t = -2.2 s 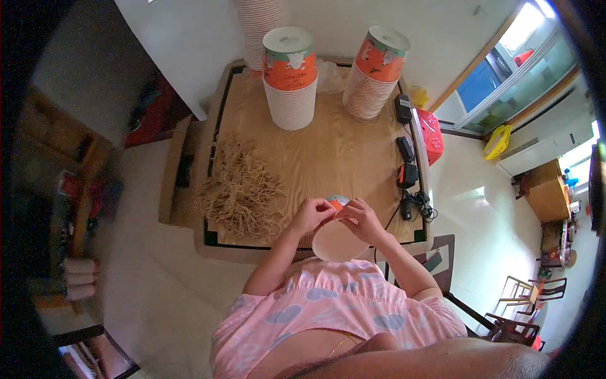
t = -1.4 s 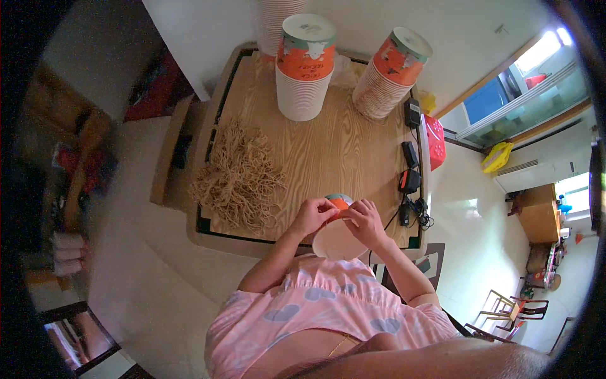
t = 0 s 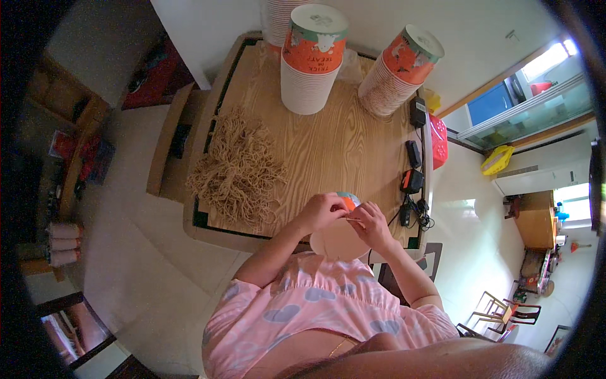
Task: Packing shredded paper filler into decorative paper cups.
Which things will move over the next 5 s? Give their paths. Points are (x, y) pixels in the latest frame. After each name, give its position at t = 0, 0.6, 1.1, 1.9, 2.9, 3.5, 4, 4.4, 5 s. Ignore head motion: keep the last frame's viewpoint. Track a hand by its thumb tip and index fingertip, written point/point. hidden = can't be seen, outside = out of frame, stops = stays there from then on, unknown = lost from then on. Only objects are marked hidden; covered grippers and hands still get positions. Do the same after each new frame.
orange and green paper cup: (339, 230) (339, 230) (342, 212) (333, 205) (349, 205) (362, 185) (459, 48) (449, 32) (437, 34)
left hand: (345, 214)/(343, 210) (342, 209)/(341, 205) (332, 189)/(332, 183) (306, 190)/(289, 173) (320, 195)/(317, 191) (337, 175)/(340, 160) (337, 183)/(334, 170) (338, 188)/(337, 179) (338, 188)/(337, 180)
right hand: (352, 223)/(353, 216) (350, 218)/(351, 212) (370, 197)/(377, 186) (352, 182)/(345, 185) (401, 179)/(395, 182) (401, 167)/(397, 155) (504, 71)/(502, 59) (486, 45)/(483, 34) (472, 46)/(470, 37)

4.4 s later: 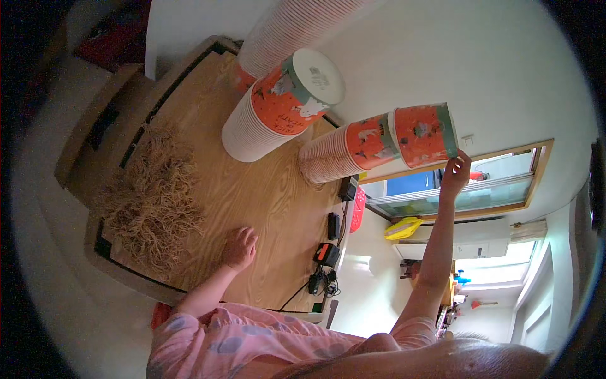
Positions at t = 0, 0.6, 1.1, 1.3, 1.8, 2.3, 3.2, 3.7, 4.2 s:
orange and green paper cup: (425, 135) (410, 130) (400, 134) (394, 135) (387, 138) (381, 139) stops
left hand: (254, 247)/(255, 238) (254, 247)/(255, 239) (254, 246)/(255, 238) (253, 246)/(255, 238) (254, 246)/(255, 238) (254, 246)/(255, 237) (254, 247)/(255, 239) (254, 245)/(256, 236) (254, 185)/(251, 177)
right hand: (454, 160)/(458, 151) (438, 153)/(441, 146) (428, 154)/(431, 146) (424, 155)/(426, 147) (416, 157)/(417, 149) (409, 159)/(411, 151) (399, 152)/(398, 141) (400, 151)/(399, 139) (376, 132)/(378, 123)

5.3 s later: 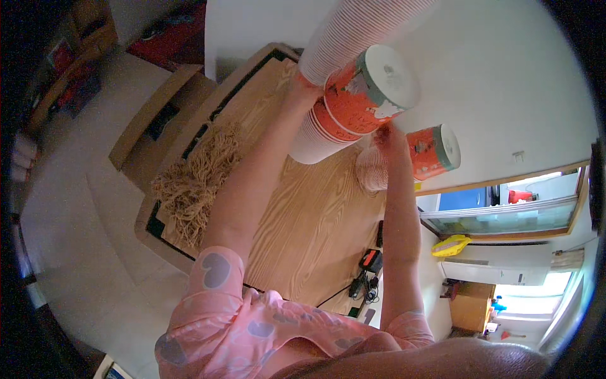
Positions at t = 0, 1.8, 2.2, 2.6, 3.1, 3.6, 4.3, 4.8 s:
orange and green paper cup: (369, 89) (297, 261) (306, 279) (311, 288) (311, 288) (311, 288) (303, 270) (302, 282)
strand of brown twine: hidden hidden (261, 156) (287, 291) (295, 285) (270, 282) (288, 268) (293, 279)
left hand: (334, 81)/(329, 63) (229, 164)/(224, 166) (268, 145)/(264, 147) (286, 255)/(282, 262) (290, 289)/(293, 286) (233, 283)/(233, 278) (287, 270)/(286, 267) (286, 277)/(286, 278)
right hand: (392, 121)/(389, 126) (322, 276)/(338, 261) (329, 285)/(336, 273) (329, 284)/(331, 276) (291, 300)/(299, 284) (311, 291)/(311, 289) (333, 260)/(344, 250) (314, 295)/(330, 279)

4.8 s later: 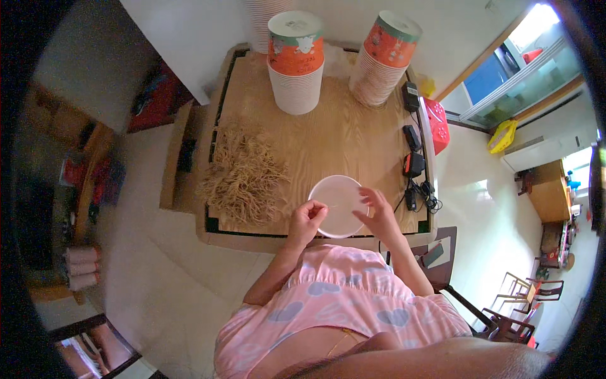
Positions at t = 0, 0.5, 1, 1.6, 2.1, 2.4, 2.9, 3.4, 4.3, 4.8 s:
orange and green paper cup: (338, 206) (337, 205) (337, 205) (337, 205) (337, 205) (337, 205) (337, 205) (332, 207) (326, 203) (325, 202)
strand of brown twine: (331, 208) (334, 211) (336, 212) (343, 212) (341, 211) (342, 210) (347, 208) (354, 191) stops
left hand: (324, 209)/(324, 210) (328, 213)/(327, 213) (330, 214)/(330, 211) (337, 213)/(336, 213) (337, 211)/(337, 214) (340, 212)/(337, 211) (344, 209)/(342, 208) (352, 191)/(350, 192) stops
right hand: (356, 213)/(361, 191) (339, 213)/(338, 203) (343, 214)/(342, 212) (347, 208)/(347, 209) (348, 216)/(347, 211) (348, 214)/(348, 210) (352, 203)/(352, 208) (360, 197)/(359, 190) (356, 200)/(356, 190) (358, 191)/(354, 189)

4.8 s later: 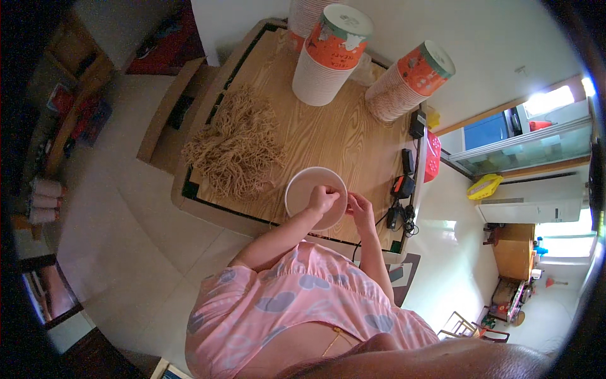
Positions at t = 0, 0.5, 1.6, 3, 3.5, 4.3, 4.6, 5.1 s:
orange and green paper cup: (316, 198) (316, 199) (317, 197) (329, 216) stops
strand of brown twine: (341, 194) (342, 192) (346, 185) (342, 181) stops
left hand: (339, 193)/(338, 193) (338, 192)/(335, 191) (341, 182)/(342, 180) stops
right hand: (350, 196)/(345, 193) (351, 195)/(346, 192) (351, 188)/(351, 188) (340, 188)/(343, 187) (345, 184)/(348, 183) (342, 184)/(343, 182) (344, 182)/(346, 181) (348, 182)/(348, 181)

